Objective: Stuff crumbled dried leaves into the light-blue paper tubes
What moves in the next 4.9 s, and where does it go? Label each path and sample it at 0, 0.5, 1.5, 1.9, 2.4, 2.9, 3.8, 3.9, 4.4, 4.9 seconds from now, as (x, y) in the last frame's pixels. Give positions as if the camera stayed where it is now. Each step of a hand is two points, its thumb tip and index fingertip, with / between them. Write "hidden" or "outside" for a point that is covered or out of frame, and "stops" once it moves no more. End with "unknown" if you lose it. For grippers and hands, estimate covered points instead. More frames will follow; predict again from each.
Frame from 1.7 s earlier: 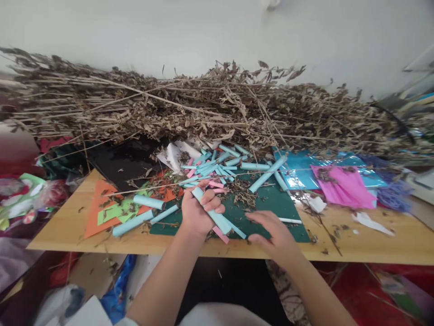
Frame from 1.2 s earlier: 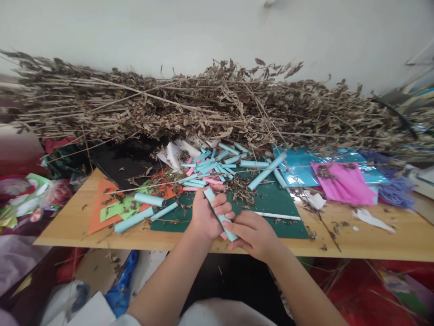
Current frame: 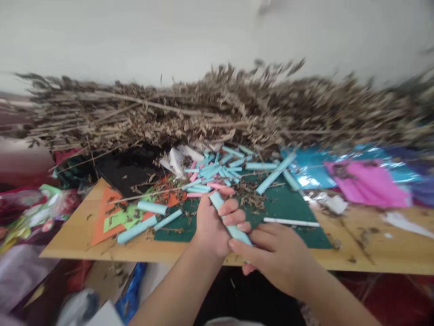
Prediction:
light-blue paper tube: (231, 219) (222, 199) (235, 213) (237, 212) (235, 214) (238, 223) (241, 229) stops
left hand: (224, 186)/(227, 186) (217, 179)/(220, 176) (227, 182)/(238, 178) (229, 181)/(240, 176) (227, 186)/(233, 179) (231, 191)/(243, 186) (242, 194)/(239, 203) (242, 193)/(239, 201) (236, 189)/(237, 199) (232, 194)/(233, 201)
right hand: (240, 254)/(232, 240) (237, 240)/(226, 217) (256, 245)/(247, 225) (252, 248)/(244, 230) (253, 258)/(241, 233) (243, 263)/(242, 247) (245, 251)/(234, 239) (244, 250)/(234, 239) (246, 259)/(233, 242) (249, 252)/(237, 238)

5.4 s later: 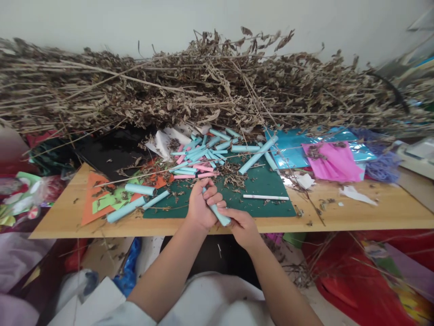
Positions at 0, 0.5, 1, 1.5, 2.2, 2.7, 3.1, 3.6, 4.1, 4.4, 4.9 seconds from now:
light-blue paper tube: (216, 206) (211, 205) (217, 219) (219, 218) (220, 201) (216, 197) (215, 199) (215, 199) (216, 202) (212, 198) (208, 197)
left hand: (209, 181)/(209, 186) (201, 175)/(203, 182) (210, 184)/(212, 195) (213, 180)/(216, 189) (214, 169)/(214, 176) (213, 165)/(214, 171) (207, 166)/(211, 174) (207, 168)/(210, 174) (208, 170)/(211, 176) (200, 168)/(204, 175) (193, 169)/(197, 176)
right hand: (222, 220)/(213, 214) (219, 226)/(216, 205) (222, 235)/(218, 227) (234, 248)/(227, 224) (228, 222)/(224, 207) (223, 213)/(211, 198) (225, 216)/(215, 203) (225, 214)/(216, 203) (225, 218)/(221, 205) (225, 215)/(224, 214) (229, 214)/(227, 218)

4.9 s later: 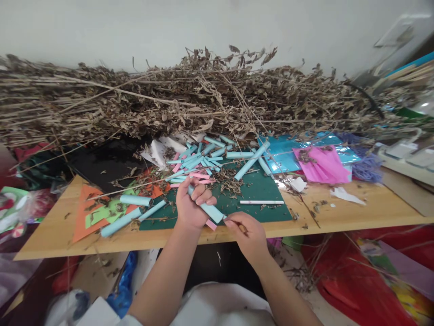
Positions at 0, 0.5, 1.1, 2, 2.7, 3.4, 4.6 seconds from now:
light-blue paper tube: (206, 206) (207, 204) (207, 203) (182, 197) (215, 211) (222, 219) (226, 204)
thin white stick: (262, 202) (262, 202) (262, 202) (262, 202) (262, 202) (262, 202) (229, 174)
left hand: (191, 178)/(195, 184) (196, 174)/(200, 181) (199, 174)/(202, 183) (176, 169)/(179, 179) (228, 213)/(227, 217) (233, 220)/(229, 226) (241, 205)/(235, 208)
right hand: (228, 221)/(226, 226) (227, 218)/(224, 207) (219, 219)/(216, 209) (212, 239)/(211, 240) (223, 208)/(220, 210) (237, 215)/(235, 201) (262, 154)/(252, 184)

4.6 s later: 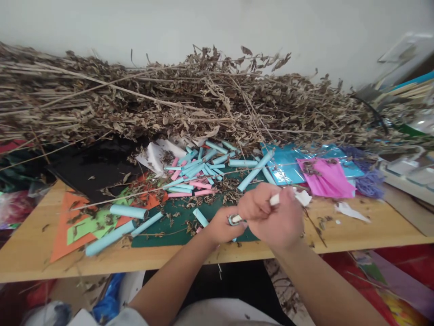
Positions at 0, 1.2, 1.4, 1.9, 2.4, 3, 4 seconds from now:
thin white stick: (256, 209) (248, 218) (249, 223) (253, 218) (254, 222) (260, 223) (355, 247)
left hand: (249, 226)/(242, 227) (250, 230)/(245, 229) (250, 230)/(245, 228) (246, 228)/(240, 230) (247, 227)/(243, 228) (248, 228)/(243, 229) (254, 234)/(244, 234)
right hand: (299, 186)/(278, 217) (269, 207)/(262, 233) (267, 210)/(261, 235) (287, 200)/(272, 227) (283, 207)/(269, 230) (293, 209)/(274, 235) outside/(355, 262)

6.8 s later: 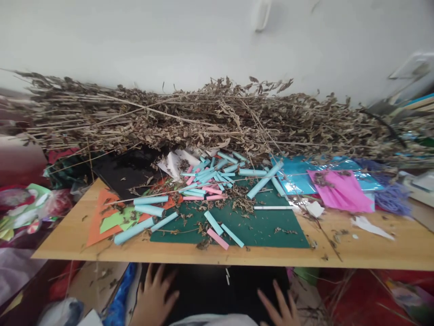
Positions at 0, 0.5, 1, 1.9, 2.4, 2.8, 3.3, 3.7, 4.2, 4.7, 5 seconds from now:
light-blue paper tube: (214, 223) (214, 223) (214, 223) (221, 224) (175, 227) (170, 192) (151, 258) (185, 254) (223, 258) (216, 247) (227, 246)
pink paper tube: (218, 239) (218, 239) (218, 239) (218, 239) (220, 242) (234, 210) stops
narrow light-blue paper tube: (233, 235) (233, 235) (233, 235) (234, 232) (243, 217) stops
pinch of dried leaves: hidden hidden hidden hidden hidden hidden (200, 235) (215, 245) (232, 266) (229, 255) (240, 254)

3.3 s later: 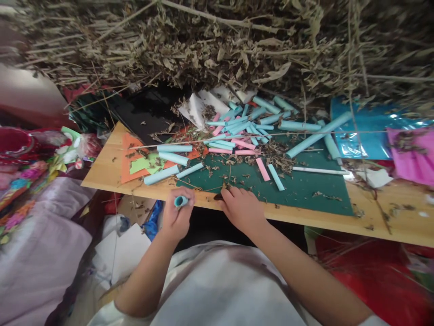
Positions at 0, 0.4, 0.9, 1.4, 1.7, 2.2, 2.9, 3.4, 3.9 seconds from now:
light-blue paper tube: (180, 202) (215, 201) (245, 208) (235, 197) (246, 198) (250, 209) (270, 195) (268, 194) (266, 193)
pinch of dried leaves: (224, 187) (244, 199) (268, 221) (266, 211) (279, 212) (280, 206) (317, 201) (303, 186) (294, 186)
left hand: (192, 199)/(188, 198) (230, 209)/(229, 195) (274, 233)/(279, 207) (270, 209)/(265, 210) (283, 211)/(272, 217) (290, 219)/(290, 221) (294, 199)/(295, 194) (275, 196)/(290, 189) (275, 195)/(284, 193)
right hand: (222, 201)/(223, 195) (242, 200)/(239, 204) (271, 215)/(270, 224) (271, 217)/(267, 218) (276, 213)/(276, 209) (289, 211)/(281, 208) (323, 204)/(313, 199) (311, 190)/(300, 191) (297, 187)/(295, 190)

